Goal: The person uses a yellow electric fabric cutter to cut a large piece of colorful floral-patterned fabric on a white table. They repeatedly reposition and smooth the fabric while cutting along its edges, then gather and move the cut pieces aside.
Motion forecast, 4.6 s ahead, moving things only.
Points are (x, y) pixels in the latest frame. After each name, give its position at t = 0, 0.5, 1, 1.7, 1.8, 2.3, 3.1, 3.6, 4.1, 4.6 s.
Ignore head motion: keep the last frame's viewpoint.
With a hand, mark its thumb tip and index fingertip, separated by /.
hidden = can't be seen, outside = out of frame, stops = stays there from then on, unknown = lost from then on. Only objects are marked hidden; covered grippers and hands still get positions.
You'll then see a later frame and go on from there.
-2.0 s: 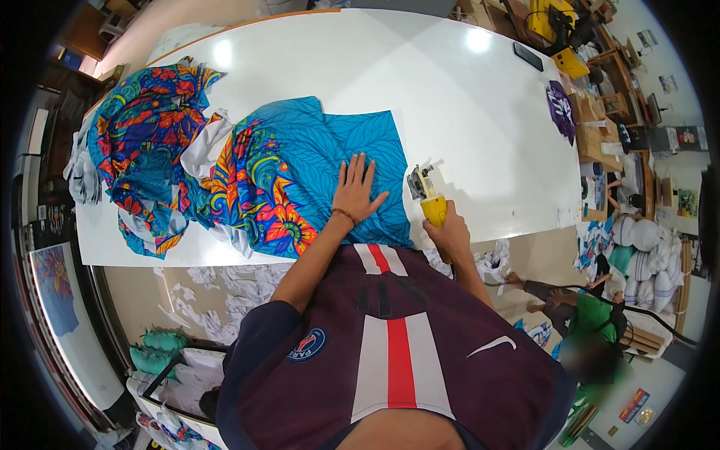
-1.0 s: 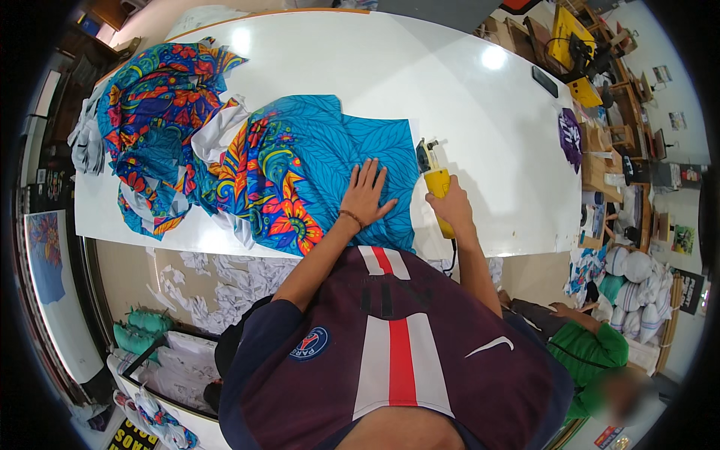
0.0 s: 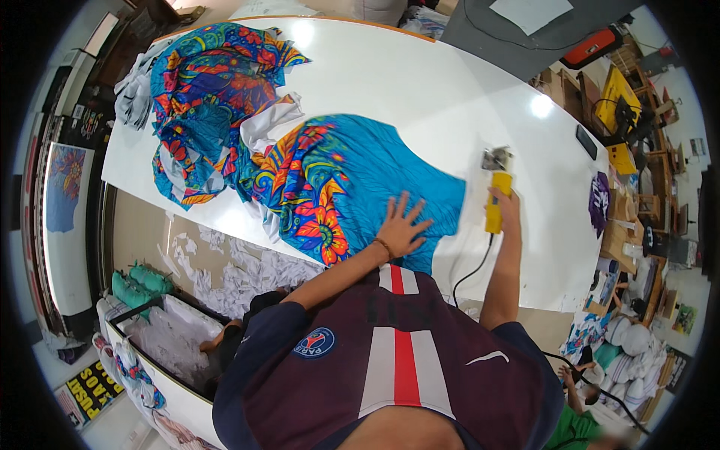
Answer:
yellow electric fabric cutter: (498, 189) (527, 227) (531, 226) (533, 222) (543, 224) stops
large teal floral fabric panel: (354, 191) (382, 212) (333, 153) (187, 63) stops
floral sleeve fabric piece: hidden hidden hidden hidden hidden (463, 233) (392, 58) (362, 125) (358, 126) (339, 172)
floral sleeve fabric piece with white margin: hidden hidden hidden hidden hidden (416, 184) (573, 173) (508, 149) (509, 143) (464, 163)
left hand: (423, 240)/(430, 222) (407, 238)/(410, 208) (296, 119)/(289, 107) (295, 156)/(266, 153) (311, 175)/(288, 167) (439, 265)/(447, 256) outside (362, 127)/(352, 111) (386, 193)/(389, 186) (338, 193)/(339, 180)
right hand: (492, 189)/(493, 190) (529, 219)/(524, 222) (533, 217)/(526, 220) (535, 216)/(530, 223) (544, 218)/(543, 226) (460, 236)/(464, 203) (601, 196)/(609, 187) (505, 219)/(518, 211) (467, 247)/(477, 230) (492, 212)/(492, 196)

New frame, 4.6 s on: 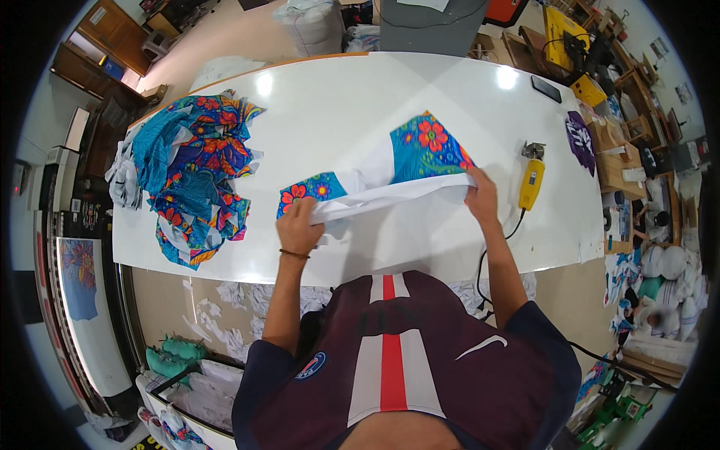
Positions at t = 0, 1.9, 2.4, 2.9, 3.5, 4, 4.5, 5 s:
yellow electric fabric cutter: (531, 179) (531, 179) (537, 182) (533, 179) (520, 198) (502, 244) (490, 267) (478, 262)
floral sleeve fabric piece: (313, 196) (408, 179) (407, 176) (406, 176) (405, 173) (406, 173) (398, 183) (389, 193)
floral sleeve fabric piece with white margin: (428, 152) (486, 93) stops
left hand: (317, 215)/(313, 202) (365, 193)/(347, 164) (422, 239)/(418, 221) (440, 237)/(440, 230) (437, 237)/(437, 233) (437, 253)/(441, 241) unknown
right hand: (472, 188)/(465, 173) (451, 236)/(452, 231) (534, 179)/(544, 185) (523, 176)/(529, 187) (510, 202)/(518, 206) (492, 252)/(504, 252) (479, 289)/(499, 270) (473, 282)/(490, 264)

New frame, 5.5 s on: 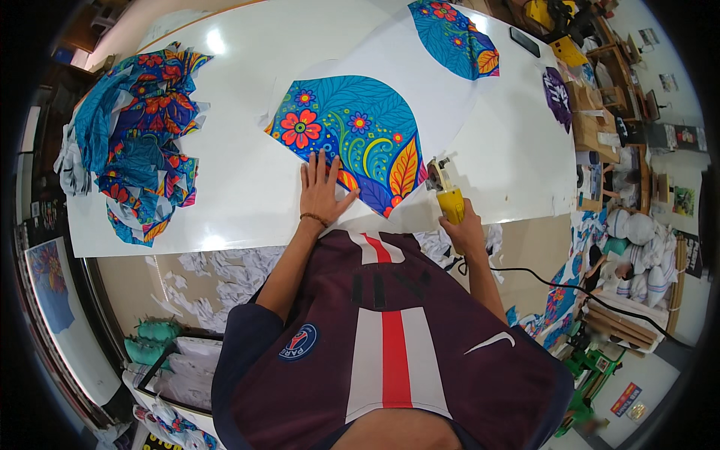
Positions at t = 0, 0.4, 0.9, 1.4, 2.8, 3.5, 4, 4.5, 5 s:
yellow electric fabric cutter: (448, 198) (442, 174) (444, 139) (432, 103) (313, 63) (489, 122) (460, 213) (429, 193) (417, 174)
floral sleeve fabric piece: (349, 138) (350, 140) (352, 140) (353, 139) (355, 135) (300, 153) (340, 160) (309, 170) (309, 171)
left hand: (358, 190)/(335, 158) (358, 191)/(335, 158) (357, 192)/(334, 159) (359, 197)/(335, 164) (359, 190)/(341, 164) (343, 113)/(317, 90) (320, 188)/(300, 153) (276, 199)/(246, 183) (277, 201)/(247, 188)
right hand: (443, 218)/(458, 203) (438, 197)/(454, 183) (443, 161)/(455, 147) (440, 127)/(444, 104) (340, 76)/(333, 58) (482, 138)/(488, 132) (451, 231)/(461, 220) (425, 214)/(443, 202) (417, 194)/(436, 184)

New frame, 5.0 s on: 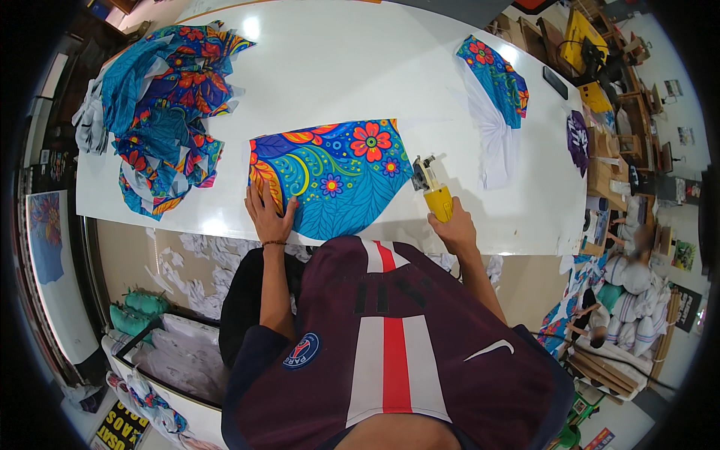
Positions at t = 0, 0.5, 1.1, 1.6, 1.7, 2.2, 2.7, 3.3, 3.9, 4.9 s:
yellow electric fabric cutter: (435, 197) (433, 179) (423, 147) (429, 135) (438, 146) (471, 228) (439, 233) (435, 215) (462, 229) (437, 187)
floral sleeve fabric piece: (330, 175) (330, 176) (330, 176) (317, 160) (300, 148) (356, 153) (328, 160) stops
left hand: (293, 199)/(266, 181) (293, 200)/(267, 182) (293, 200)/(268, 183) (275, 177)/(250, 150) (263, 155)/(236, 135) (383, 194)/(388, 151) (286, 185)/(270, 141) (309, 188)/(284, 164) (292, 191)/(265, 171) (279, 204)/(249, 188)
right hand: (431, 215)/(450, 209) (428, 198)/(447, 191) (419, 167)/(438, 158) (425, 154)/(443, 145) (432, 164)/(447, 155) (463, 241)/(466, 237) (434, 250)/(446, 241) (434, 237)/(442, 230) (460, 249)/(470, 240) (437, 205)/(451, 192)

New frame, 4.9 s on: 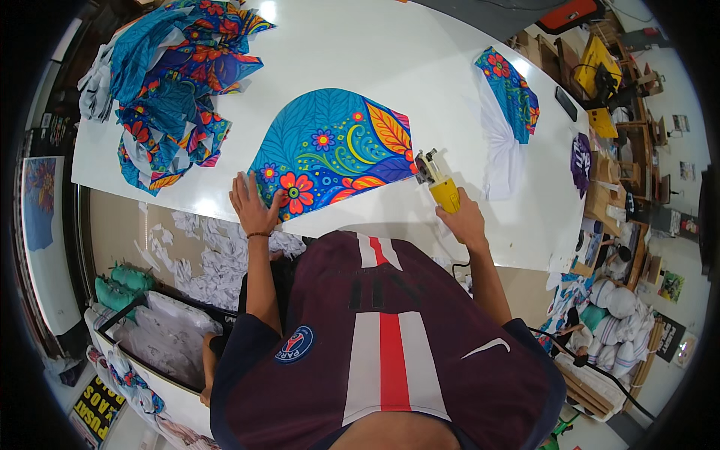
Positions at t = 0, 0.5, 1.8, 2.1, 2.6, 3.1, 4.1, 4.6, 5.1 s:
yellow electric fabric cutter: (441, 191) (438, 175) (447, 202) (435, 219) (427, 233) (411, 178) (369, 94) (360, 77) (397, 115)
floral sleeve fabric piece: (332, 150) (331, 148) (299, 133) (309, 145) (317, 149) hidden hidden (318, 151) (297, 145)
left hand: (280, 191)/(252, 172) (281, 191)/(252, 172) (357, 174)/(331, 146) (364, 187)/(352, 153) (362, 183)/(340, 149) unknown
right hand: (439, 209)/(454, 198) (433, 193)/(450, 184) (439, 216)/(447, 212) (428, 236)/(442, 229) (421, 252)/(441, 235) (408, 198)/(427, 186) (369, 114)/(389, 98) (360, 96)/(379, 80) (394, 128)/(397, 123)

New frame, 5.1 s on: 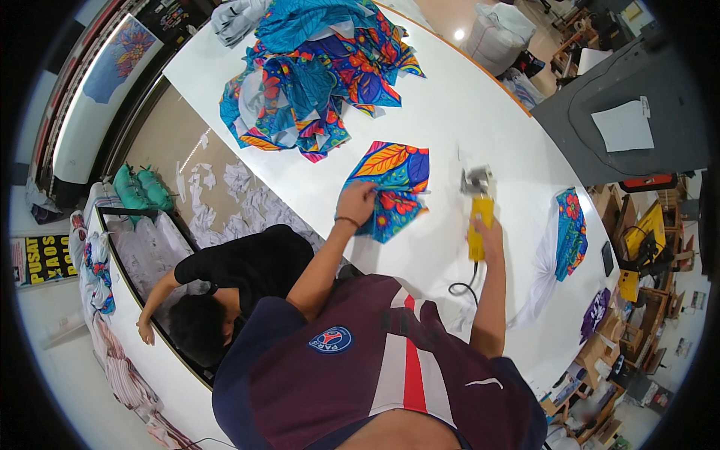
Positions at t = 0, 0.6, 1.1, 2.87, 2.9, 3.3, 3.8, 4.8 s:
yellow electric fabric cutter: (480, 211) (497, 327) (507, 344) (517, 350) stops
floral sleeve fabric piece: (390, 189) (273, 64) hidden hidden hidden hidden hidden hidden
floral sleeve fabric piece with white margin: (568, 233) (568, 233) (568, 233) (505, 223) (487, 215) (412, 197) (493, 259) (464, 250)
left hand: (374, 193)/(372, 180) (294, 71)/(271, 56) (351, 114)/(326, 91) (415, 188)/(421, 191) (401, 165)/(406, 165) (480, 184)/(460, 153) (495, 246)/(501, 219) (545, 261)/(551, 239)
right hand: (473, 221)/(476, 217) (493, 327)/(494, 323) (502, 344)/(500, 342) (517, 351)/(510, 349) stops

